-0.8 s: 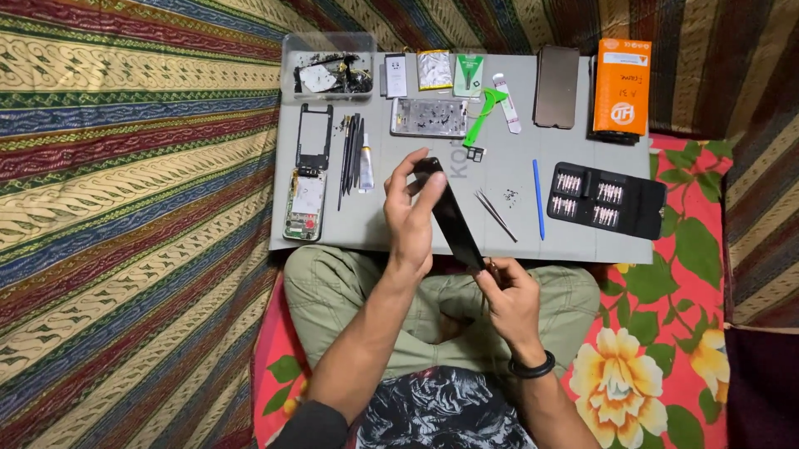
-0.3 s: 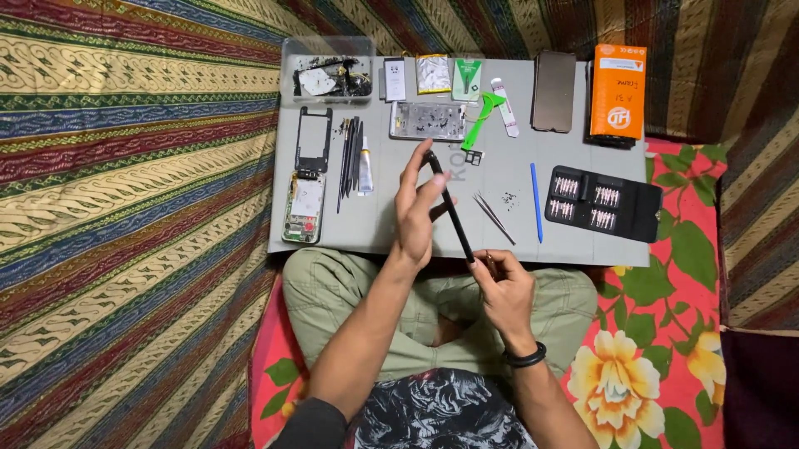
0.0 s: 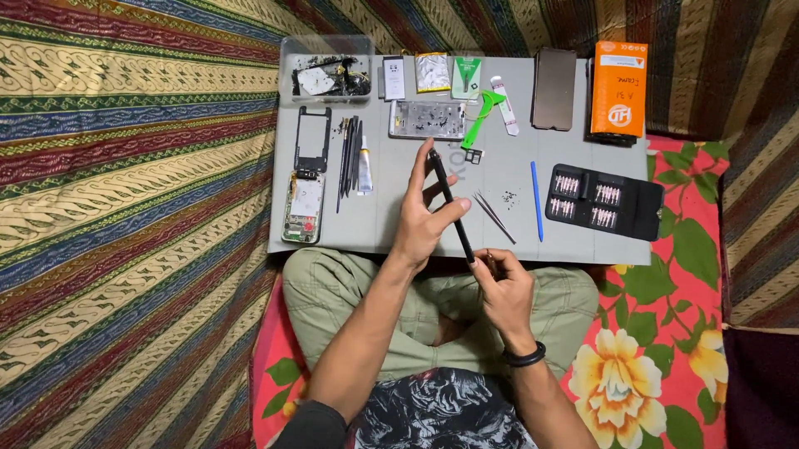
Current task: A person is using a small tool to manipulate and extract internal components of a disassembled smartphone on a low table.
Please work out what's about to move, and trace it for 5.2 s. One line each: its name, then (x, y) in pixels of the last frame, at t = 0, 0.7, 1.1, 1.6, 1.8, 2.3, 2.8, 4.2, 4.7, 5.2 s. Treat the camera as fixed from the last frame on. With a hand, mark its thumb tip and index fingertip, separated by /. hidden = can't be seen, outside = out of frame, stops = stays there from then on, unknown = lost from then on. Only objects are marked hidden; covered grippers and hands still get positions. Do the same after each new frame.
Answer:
black smartphone: (452, 208) (462, 197) (472, 197) (471, 197) (465, 198) (434, 200) (437, 201) (419, 211) (410, 208) (412, 209)
yellow charging cable: hidden (468, 318) (468, 318) (468, 318) (468, 318) (469, 311) (469, 254) (626, 311) stops
gold precision screwdriver: (492, 266) (493, 242) (507, 229) (507, 234) (502, 234) (485, 252) (479, 258) (546, 207) (535, 167) (543, 160)
blue plastic pry tool: (537, 201) (537, 201) (537, 201) (537, 201) (537, 201) (537, 201) (537, 201) (537, 201) (535, 191) (533, 181)
left hand: (469, 201)/(428, 140) (490, 197)/(448, 140) (451, 195)/(444, 152) (452, 200)/(438, 150) (457, 199)/(429, 146) (395, 172)/(447, 163) (394, 175)/(443, 160) (403, 171)/(428, 180) (395, 172)/(413, 185) (404, 172)/(423, 189)
right hand: (471, 259)/(473, 254) (474, 237)/(484, 224) (493, 231)/(495, 222) (492, 235)/(494, 222) (490, 236)/(489, 223) (459, 252)/(468, 241) (462, 253)/(472, 250) (534, 209)/(541, 193) (525, 171)/(534, 160) (531, 169)/(539, 167)

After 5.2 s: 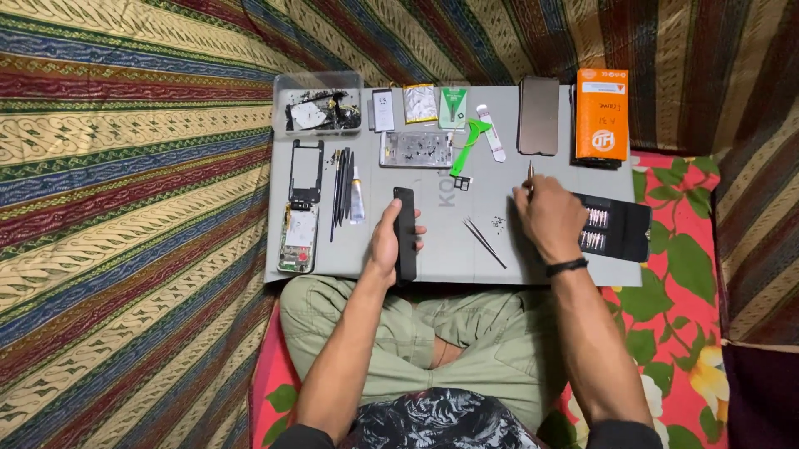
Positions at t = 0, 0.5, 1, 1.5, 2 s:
black smartphone: (404, 234) (409, 241) (422, 244) (434, 246) (442, 241)
blue plastic pry tool: (520, 206) (518, 198) (524, 186) (528, 199) (479, 269)
left hand: (395, 199)/(415, 214) (413, 209)/(411, 200) (430, 226)/(414, 201) (446, 232)/(426, 197) (449, 220)/(429, 196)
right hand: (520, 191)/(528, 188) (524, 207)/(528, 201) (531, 192)/(531, 181) (531, 196)/(528, 180) (448, 264)/(465, 231)

